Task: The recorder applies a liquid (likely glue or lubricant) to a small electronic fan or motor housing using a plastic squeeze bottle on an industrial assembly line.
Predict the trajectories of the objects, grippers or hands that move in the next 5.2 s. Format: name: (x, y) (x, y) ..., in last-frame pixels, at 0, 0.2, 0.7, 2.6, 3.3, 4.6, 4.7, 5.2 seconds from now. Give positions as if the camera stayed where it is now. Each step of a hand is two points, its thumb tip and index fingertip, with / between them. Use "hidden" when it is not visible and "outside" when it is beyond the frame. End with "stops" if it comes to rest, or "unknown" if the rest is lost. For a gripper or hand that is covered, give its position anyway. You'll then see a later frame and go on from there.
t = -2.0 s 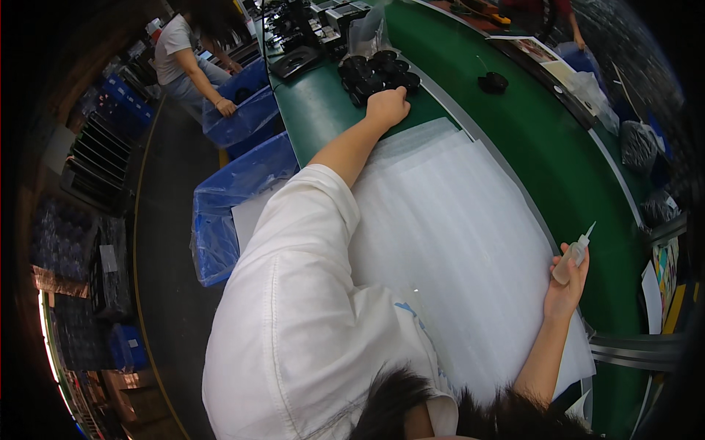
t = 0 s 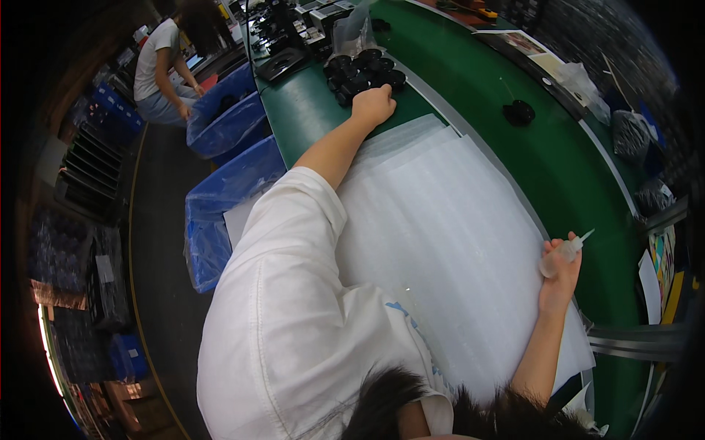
translucent plastic squeeze bottle: (560, 257) (549, 253) (546, 265) (546, 265) (546, 265) (593, 250) (598, 254) (599, 274)
black motor housing with red wire: (518, 112) (518, 112) (518, 112) (555, 172) (555, 142) (549, 139) (551, 140) (557, 143)
left hand: (390, 101)/(387, 98) (389, 101)/(386, 98) (389, 101)/(385, 98) (552, 189)/(545, 156) (550, 163)/(538, 125) (544, 147)/(538, 115) (546, 149)/(540, 116) (548, 151)/(547, 117)
right hand: (559, 254)/(569, 234) (536, 259)/(549, 238) (553, 258)/(585, 235) outside/(558, 435) (517, 304)/(536, 281) (567, 265)/(604, 246) (578, 266)/(609, 251) (614, 273)/(599, 260)

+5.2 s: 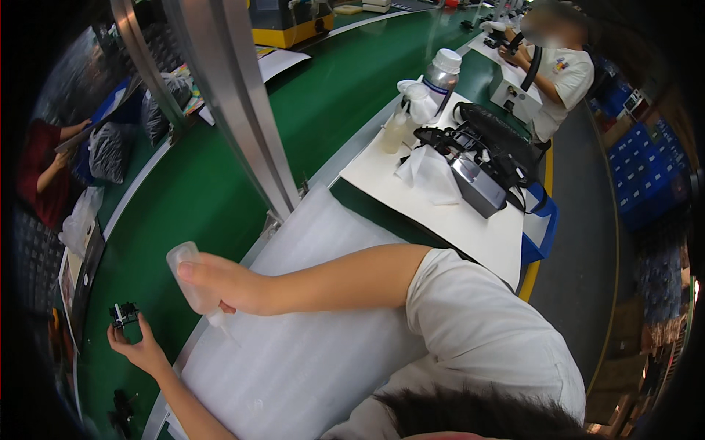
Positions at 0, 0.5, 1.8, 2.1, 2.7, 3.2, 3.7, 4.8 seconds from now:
translucent plastic squeeze bottle: (196, 282) (225, 272) (259, 368) (263, 375) (273, 385) (274, 385) (286, 389) (286, 387)
black motor housing with red wire: (125, 315) (184, 329) (217, 350) (216, 352) (207, 355) (205, 350) (213, 354) (211, 349)
left hand: (136, 318)/(111, 325) (204, 335)/(165, 342) (230, 354)/(223, 384) (232, 359)/(223, 386) (223, 365)/(206, 371) (231, 347)/(181, 367) (242, 364)/(178, 354) (249, 359)/(177, 347)
right hand: (183, 269)/(186, 282) (214, 267)/(191, 253) (267, 406)/(219, 369) (262, 404)/(226, 375) (275, 411)/(235, 392) (276, 409)/(239, 393) (289, 420)/(257, 400) (288, 415)/(255, 396)

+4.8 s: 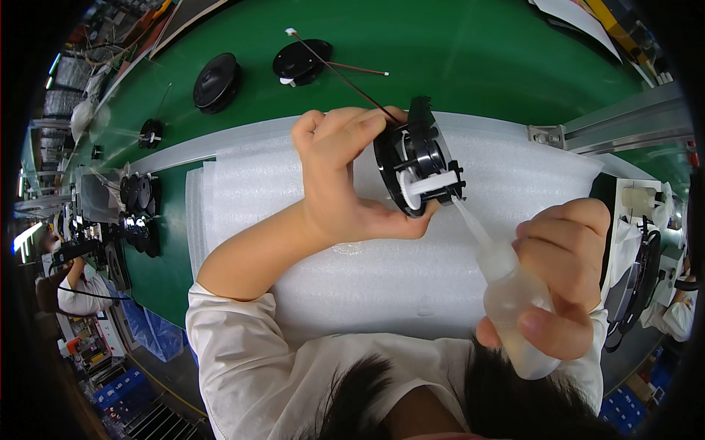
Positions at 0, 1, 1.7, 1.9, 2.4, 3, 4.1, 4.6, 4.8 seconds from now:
translucent plastic squeeze bottle: (519, 313) (522, 313) (522, 305) (521, 302) (520, 294) (474, 142) (478, 172) (561, 279) (527, 309)
black motor housing with red wire: (418, 159) (421, 160) (413, 158) (406, 145) (397, 128) (278, 22) hidden (346, 20) (346, 20)
black motor housing with red wire: (301, 62) (301, 62) (301, 62) (301, 62) (301, 62) (301, 62) (395, 8) (401, 152) (409, 170)
left hand: (425, 209)/(392, 115) (425, 198)/(398, 111) (431, 218)/(383, 118) (430, 207)/(378, 117) (405, 167)/(371, 111) (298, 21)/(250, 17) (417, 60)/outside (390, 186)/(397, 140) (392, 204)/(414, 192)
right hand: (480, 341)/(538, 320) (484, 343)/(545, 320) (485, 331)/(540, 316) (491, 322)/(542, 300) (486, 312)/(539, 285) (495, 115)/(451, 152) (493, 168)/(444, 188) (491, 348)/(583, 283) (474, 350)/(547, 306)

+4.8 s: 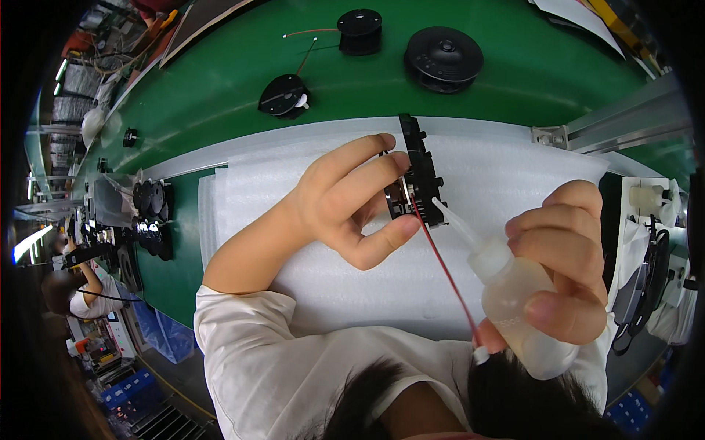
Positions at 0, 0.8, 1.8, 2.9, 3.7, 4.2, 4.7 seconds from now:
translucent plastic squeeze bottle: (525, 310) (520, 297) (503, 315) (506, 294) (528, 268) (457, 167) (468, 178)
black motor housing with red wire: (414, 176) (423, 181) (410, 167) (399, 154) (359, 97) (510, 71) (510, 71)
black motor housing with red wire: (284, 96) (284, 96) (284, 96) (284, 96) (284, 96) (284, 96) (516, 81)
left hand: (398, 209)/(418, 197) (404, 214)/(427, 200) (420, 225)/(380, 121) (382, 162)/(391, 125) (335, 87)/(356, 91) (423, 55)/(384, 23) (517, 115)/(516, 73)
right hand: (475, 351)/(544, 307) (468, 326)/(534, 286) (463, 332)/(510, 309) (471, 309)/(514, 282) (467, 307)/(503, 238) (458, 148)/(434, 192) (491, 171)/(451, 195)

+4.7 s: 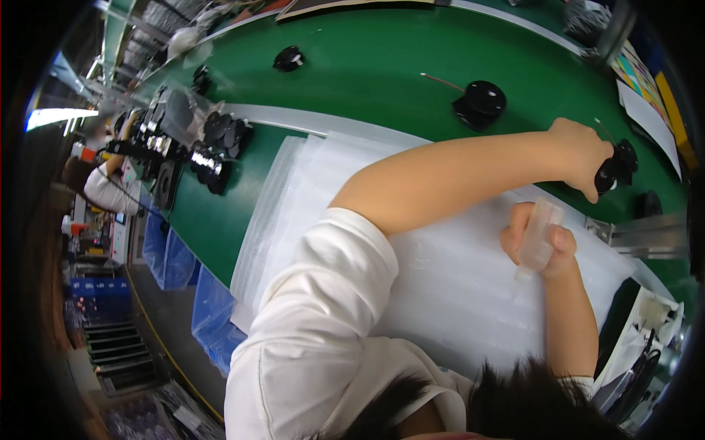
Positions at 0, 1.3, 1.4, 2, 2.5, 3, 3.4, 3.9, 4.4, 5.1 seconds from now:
translucent plastic squeeze bottle: (539, 236) (556, 214) (555, 214) (554, 212) (553, 212) (542, 209) (536, 207) (567, 215) (559, 333) (542, 325)
black motor housing with red wire: (606, 175) (259, 140) (260, 139) (256, 138) (254, 139) (248, 143) stops
black motor housing with red wire: (289, 58) (289, 58) (289, 58) (289, 58) (289, 58) (370, 62) (405, 57) (475, 122) (507, 221) (490, 224)
left hand: (583, 199)/(594, 164) (282, 142)/(250, 151) (282, 142)/(250, 149) (275, 137)/(242, 140) (270, 144)/(240, 134) (363, 75)/(377, 47) (409, 74)/(393, 46) (466, 158)/(438, 94) (466, 257)/(483, 233) (461, 261)/(473, 244)
right hand: (561, 236)/(517, 246) (583, 199)/(541, 218) (583, 199)/(540, 218) (582, 198)/(538, 212) (581, 201)/(536, 213) (565, 197)/(520, 208) (555, 197)/(509, 208) (587, 216)/(539, 194) (505, 360)/(581, 314) (499, 342)/(560, 301)

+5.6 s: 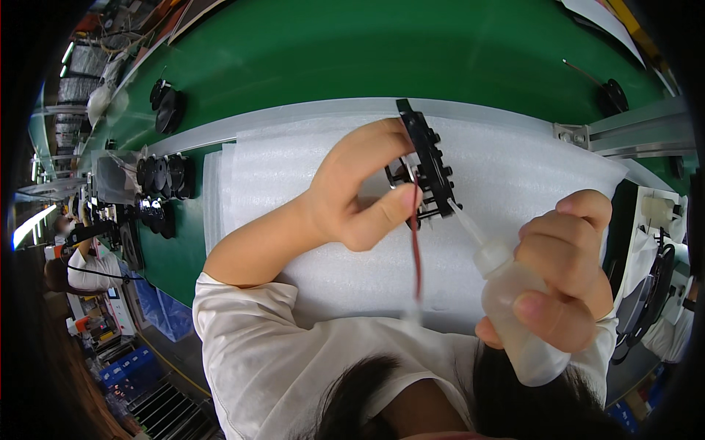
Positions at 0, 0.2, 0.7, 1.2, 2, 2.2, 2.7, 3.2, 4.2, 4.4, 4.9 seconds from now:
translucent plastic squeeze bottle: (521, 317) (516, 317) (510, 316) (507, 309) (510, 302) (513, 299) (543, 143) (524, 127) (533, 122) (536, 121) (545, 146)
black motor housing with red wire: (423, 165) (412, 162) (405, 156) (406, 167) (385, 137) (387, 134) (308, 42) (386, 41) stops
black motor housing with red wire: (160, 93) (160, 93) (160, 93) (160, 93) (160, 93) (160, 93) (160, 93) (160, 93) (225, 76) (233, 71) (223, 42)
left hand: (407, 195)/(417, 160) (410, 186)/(406, 135) (423, 204)/(376, 115) (419, 212)/(379, 127) (400, 188)/(390, 108) (396, 183)/(391, 106) (340, 48)/(305, 33) (263, 30)/(225, 30) (238, 71)/(207, 84) (247, 70)/(212, 75) (239, 50)/(207, 51)
right hand: (477, 330)/(534, 303) (471, 328)/(529, 305) (470, 338)/(524, 320) (471, 329)/(518, 312) (473, 310)/(525, 295) (472, 310)/(527, 291) (563, 146)/(518, 111) (535, 121)/(499, 104) (543, 117)/(509, 97) (544, 117)/(512, 96) (552, 155)/(522, 115)

